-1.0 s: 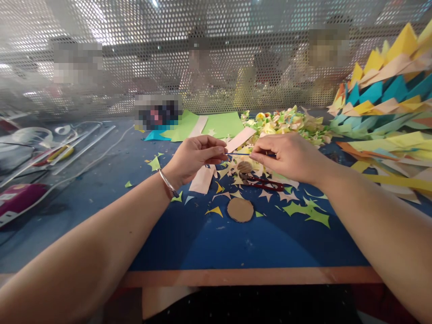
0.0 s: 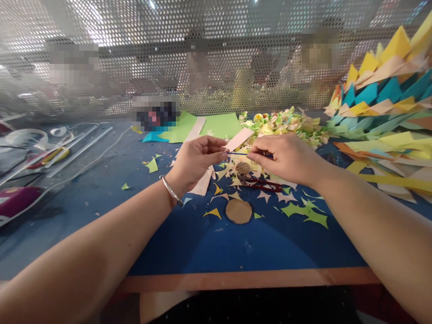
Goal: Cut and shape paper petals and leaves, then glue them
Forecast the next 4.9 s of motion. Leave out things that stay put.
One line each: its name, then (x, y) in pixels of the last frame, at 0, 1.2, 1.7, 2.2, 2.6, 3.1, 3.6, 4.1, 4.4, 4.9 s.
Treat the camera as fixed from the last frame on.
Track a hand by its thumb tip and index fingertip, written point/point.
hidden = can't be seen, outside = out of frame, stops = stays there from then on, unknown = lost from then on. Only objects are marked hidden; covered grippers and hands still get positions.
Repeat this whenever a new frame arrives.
thin blue curling stick: (238, 154) (229, 149) (247, 176) (266, 206) stops
small curled paper petal: (227, 152) (216, 136) (221, 145) (236, 155) (238, 156) (239, 158) (239, 157) (242, 162) (242, 162) (242, 158)
yellow paper petal piece: hidden hidden hidden hidden hidden hidden hidden hidden (184, 174) (188, 166)
left hand: (229, 156)/(227, 146) (220, 138)/(214, 132) (223, 145)/(215, 142) (237, 156)/(232, 151) (239, 161)/(235, 155) (242, 163)/(238, 159) (236, 161)/(235, 159) (200, 161)/(206, 162) (188, 167)/(192, 167) (188, 164)/(187, 166)
right hand: (250, 156)/(259, 163) (238, 159)/(243, 168) (243, 171)/(251, 176) (241, 159)/(240, 159) (243, 158)/(244, 162) (244, 162)/(243, 164) (245, 159)/(245, 161) (245, 165)/(246, 166) (247, 164)/(247, 166) (247, 160)/(246, 163)

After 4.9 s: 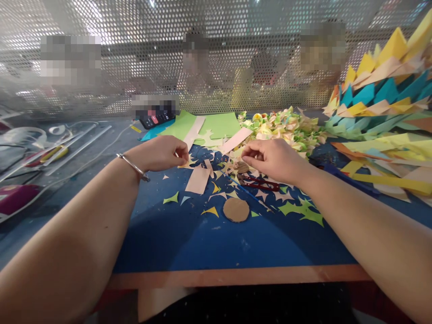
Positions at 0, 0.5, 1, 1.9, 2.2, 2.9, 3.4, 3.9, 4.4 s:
yellow paper petal piece: (186, 165) (228, 157) (230, 155) (236, 155) (236, 155) (236, 158) (236, 158) (234, 161) (230, 166)
left hand: (186, 163)/(185, 165) (228, 155)/(223, 156) (230, 156)/(223, 156) (238, 161)/(231, 160) (236, 158)/(235, 154) (237, 155)/(235, 158) (237, 161)/(234, 159) (232, 162)/(231, 160) (231, 167)/(233, 159)
right hand: (245, 159)/(244, 162) (236, 157)/(240, 162) (230, 165)/(237, 165) (239, 161)/(241, 162) (240, 158)/(239, 160) (239, 161)/(238, 162) (240, 162)/(238, 163) (239, 164)/(239, 165) (237, 172)/(234, 170)

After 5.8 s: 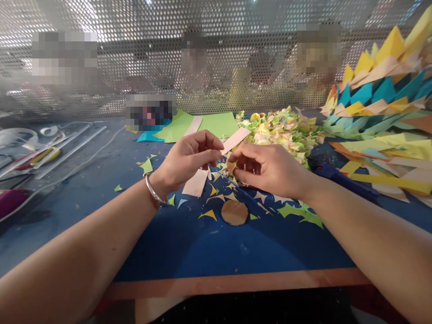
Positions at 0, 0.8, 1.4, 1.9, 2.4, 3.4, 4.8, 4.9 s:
yellow paper petal piece: (231, 167) (235, 158) (234, 158) (234, 157) (234, 159) (234, 161) stops
left hand: (223, 157)/(223, 152) (224, 161)/(229, 161) (224, 159)/(229, 161) (223, 159)/(230, 160) (227, 162)/(230, 159) (232, 169)/(230, 163) (228, 168)/(227, 164) (228, 169)/(227, 165)
right hand: (235, 174)/(232, 169) (235, 166)/(236, 161) (235, 166)/(237, 161) (234, 166)/(236, 161) (235, 166)/(237, 163) (235, 168)/(237, 165) (236, 166)/(232, 165) (237, 166)/(233, 165)

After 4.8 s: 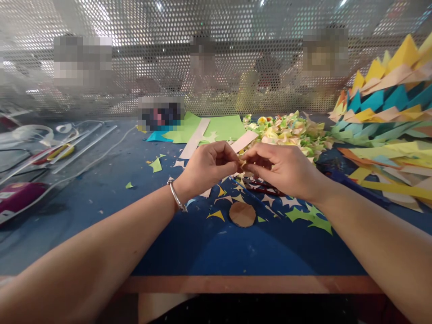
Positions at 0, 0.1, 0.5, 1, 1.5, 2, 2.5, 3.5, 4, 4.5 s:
left hand: (238, 169)/(237, 165) (238, 170)/(237, 166) (236, 173)/(237, 171) (236, 171)/(236, 167) (234, 176)/(236, 173) (236, 169)/(236, 168) (236, 173)/(237, 170) (237, 174)/(235, 170) (235, 175)/(235, 171) (229, 168)/(229, 168)

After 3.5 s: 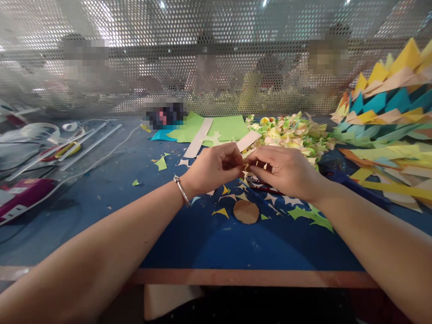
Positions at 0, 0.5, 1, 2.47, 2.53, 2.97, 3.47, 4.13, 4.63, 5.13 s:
blue hot glue gun: (353, 184) (353, 184) (353, 184) (402, 172) (400, 175) (340, 199) (335, 202) (333, 204) (340, 206) (381, 167)
yellow paper petal piece: (245, 165) (245, 167) (242, 165) (256, 170) (256, 174) (254, 175) (256, 181) (256, 183) (255, 174) (256, 175)
left hand: (241, 173)/(239, 168) (239, 173)/(239, 170) (234, 166)/(234, 167) (251, 173)/(246, 168) (251, 176)/(247, 172) (249, 179)/(245, 176) (250, 183)/(248, 182) (250, 184)/(249, 184) (253, 180)/(246, 174) (250, 179)/(247, 179)
right hand: (250, 166)/(245, 167) (251, 169)/(248, 170) (255, 167)/(253, 164) (367, 183)/(372, 201) (359, 189)/(363, 207) (319, 213)/(308, 218) (318, 215)/(312, 212) (316, 214)/(313, 211) (320, 217)/(316, 214) (366, 173)/(378, 175)

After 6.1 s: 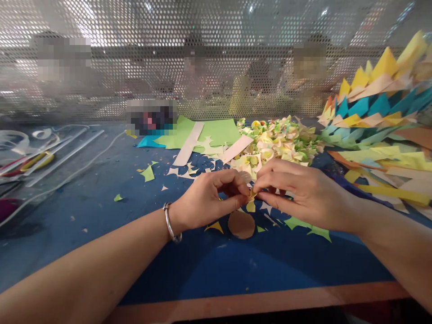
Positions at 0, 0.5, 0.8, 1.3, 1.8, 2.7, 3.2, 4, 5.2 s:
yellow paper petal piece: (250, 202) (249, 209) (250, 210) (250, 211) (252, 213) (224, 165) (225, 160) (230, 167) (233, 168)
left hand: (247, 199)/(247, 200) (248, 206)/(248, 205) (248, 206)/(248, 204) (252, 211)/(247, 205) (253, 215)/(249, 207) (224, 166)/(216, 165) (221, 160)/(215, 160) (228, 169)/(222, 166) (232, 179)/(228, 172)
right hand: (262, 195)/(253, 197) (258, 202)/(257, 205) (258, 204)/(259, 206) (259, 206)/(259, 208) (260, 207)/(261, 209) (248, 172)/(248, 174) (244, 175)/(243, 177) (242, 180)/(242, 181) (250, 172)/(248, 177)

